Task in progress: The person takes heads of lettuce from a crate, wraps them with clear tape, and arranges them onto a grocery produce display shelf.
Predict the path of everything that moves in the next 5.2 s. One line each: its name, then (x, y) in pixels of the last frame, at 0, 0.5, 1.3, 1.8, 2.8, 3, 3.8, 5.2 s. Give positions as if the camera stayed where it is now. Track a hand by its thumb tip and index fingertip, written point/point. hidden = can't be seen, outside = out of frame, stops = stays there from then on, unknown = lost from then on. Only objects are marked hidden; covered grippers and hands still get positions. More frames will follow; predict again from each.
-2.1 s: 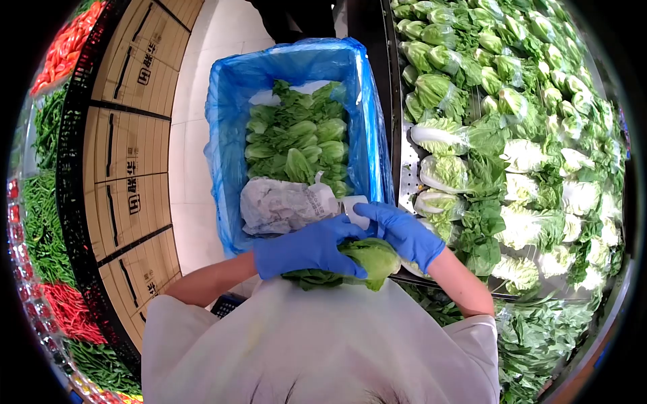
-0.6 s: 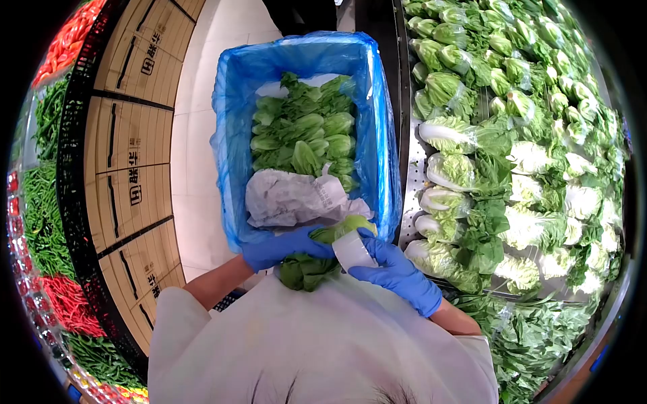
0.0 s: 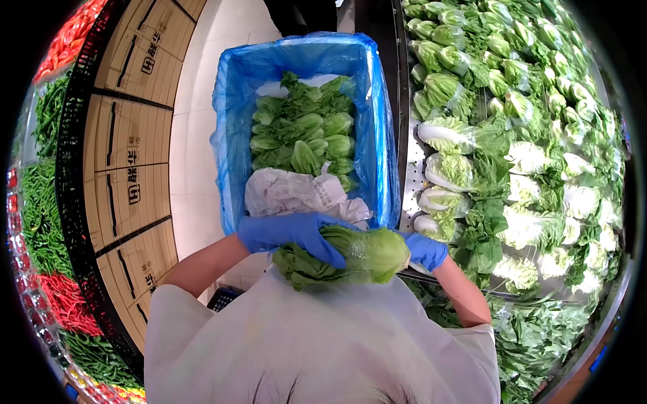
roll of clear tape: (360, 218) (365, 178) (393, 259) (409, 253) (401, 222) (402, 210) (350, 185) (372, 218)
bundle of green lettuce: (342, 257) (344, 244) (340, 215) (352, 243) (326, 231) (341, 224) (347, 236) (328, 211)
left hand: (338, 262)/(356, 234) (351, 254)/(357, 225) (326, 213)/(344, 192) (330, 246)/(346, 217) (322, 205)/(348, 188) (336, 210)/(357, 191) (365, 253)/(338, 214) (305, 216)/(320, 192)
right hand: (379, 263)/(360, 240) (384, 188)/(361, 180) (393, 291)/(395, 256) (384, 273)/(391, 238) (387, 240)/(393, 216) (394, 223)/(400, 194) (368, 191)/(356, 183) (373, 226)/(366, 205)

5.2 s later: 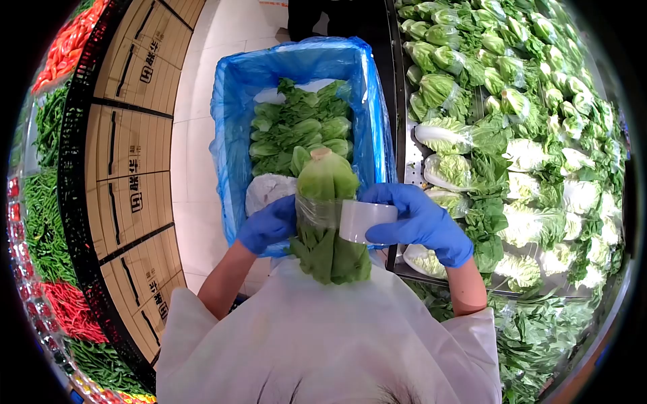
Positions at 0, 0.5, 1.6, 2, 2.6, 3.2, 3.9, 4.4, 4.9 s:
roll of clear tape: (367, 222) (376, 217) (425, 198) (437, 172) (427, 215) (448, 211) (432, 210) (394, 191) (307, 232)
bundle of green lettuce: (328, 215) (326, 215) (333, 184) (364, 169) (476, 73) (466, 106) stops
crumpled white packing paper: (271, 193) (271, 193) (271, 193) (271, 193) (271, 193) (271, 193) (271, 193) (271, 193) (299, 244)
left hand: (302, 222)/(317, 197) (308, 191)/(329, 181) (310, 148)/(331, 143) (358, 132)/(364, 127) (474, 94)/(480, 109) (469, 124)/(481, 101) (448, 102)/(453, 82) (311, 175)/(315, 166) (253, 187)/(248, 185)
right hand: (367, 230)/(361, 209) (378, 238)/(370, 208) (421, 133)/(395, 129) (446, 157)/(435, 153) (421, 213)/(429, 197) (438, 209)/(453, 193) (418, 213)/(434, 195) (405, 174)/(393, 173) (305, 211)/(300, 216)

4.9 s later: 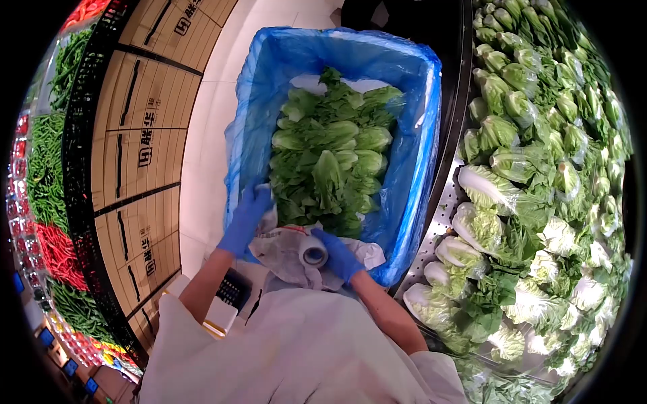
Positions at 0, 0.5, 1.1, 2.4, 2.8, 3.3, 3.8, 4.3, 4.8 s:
roll of clear tape: (313, 252) (361, 228) (363, 227) (341, 204) hidden hidden hidden (431, 248) (441, 209)
head of green lettuce: (379, 104) (387, 104) (351, 101) (298, 188) (302, 165) (318, 181) (345, 179) (353, 146) (370, 215)
head of green lettuce: (329, 179) (329, 179) (329, 179) (340, 176) (351, 197) (348, 220) (368, 218) (362, 201) (336, 293)
crumpled white packing paper: (301, 255) (319, 246) stops
left hand: (265, 191)/(260, 184) (396, 110)/(396, 83) (363, 112)/(342, 82) (305, 181)/(285, 159) (306, 177)/(290, 142) (317, 204)/(313, 154) (348, 259)/(325, 151) (323, 179)/(335, 154) (323, 229)/(354, 201)
right hand: (318, 230)/(310, 233) (372, 209)/(365, 206) (378, 210)/(369, 210) (338, 192)/(355, 180) (344, 225)/(369, 201) (349, 250)/(371, 214) (361, 249)/(382, 207) (451, 218)/(422, 200) (457, 234)/(468, 173)

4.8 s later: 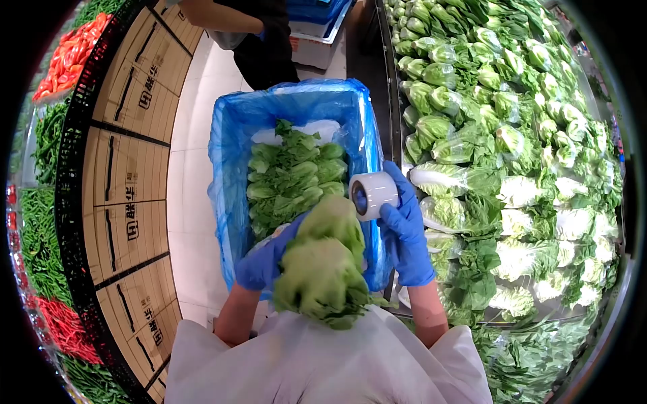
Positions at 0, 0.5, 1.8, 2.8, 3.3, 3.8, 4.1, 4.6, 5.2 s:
roll of clear tape: (373, 196) (355, 193) (360, 214) (378, 269) (362, 239) (374, 246) (339, 259) (355, 248) (356, 253)
head of green lettuce: (333, 222) (354, 241) (346, 248) (328, 198) (305, 188) (303, 188) (305, 185) (291, 186) (297, 181)
head of green lettuce: (319, 278) (353, 294) (337, 292) (352, 219) (336, 202) (334, 203) (341, 200) (326, 202) (330, 202)
left hand: (298, 235)/(316, 213) (324, 310)/(342, 208) (318, 306)/(340, 225) (336, 237)/(316, 184) (341, 226)/(280, 176) (342, 233)/(277, 175) (346, 232)/(275, 178) (346, 238)/(265, 182) (345, 249)/(281, 174)
right hand: (386, 206)/(388, 167) (377, 211)/(371, 196) (359, 184)/(350, 185) (391, 271)/(384, 251) (365, 242)/(369, 227) (373, 251)/(379, 230) (343, 276)/(344, 248) (351, 262)/(355, 240) (345, 273)/(359, 250)

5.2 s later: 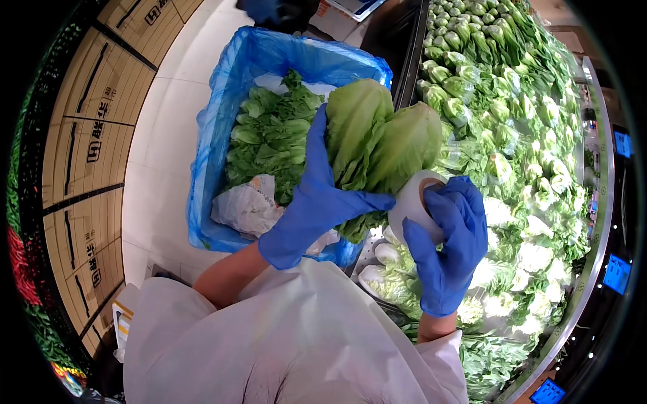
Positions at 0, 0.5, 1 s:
roll of clear tape: (419, 207) (386, 210) (375, 249)
head of green lettuce: (355, 121) (333, 151) (342, 205)
head of green lettuce: (399, 151) (350, 177) (355, 227)
left hand: (391, 204)/(328, 110) (342, 176)/(319, 134) (349, 222)/(350, 193)
right hand: (396, 227)/(427, 204) (383, 206)/(379, 206) (370, 263)/(377, 236)

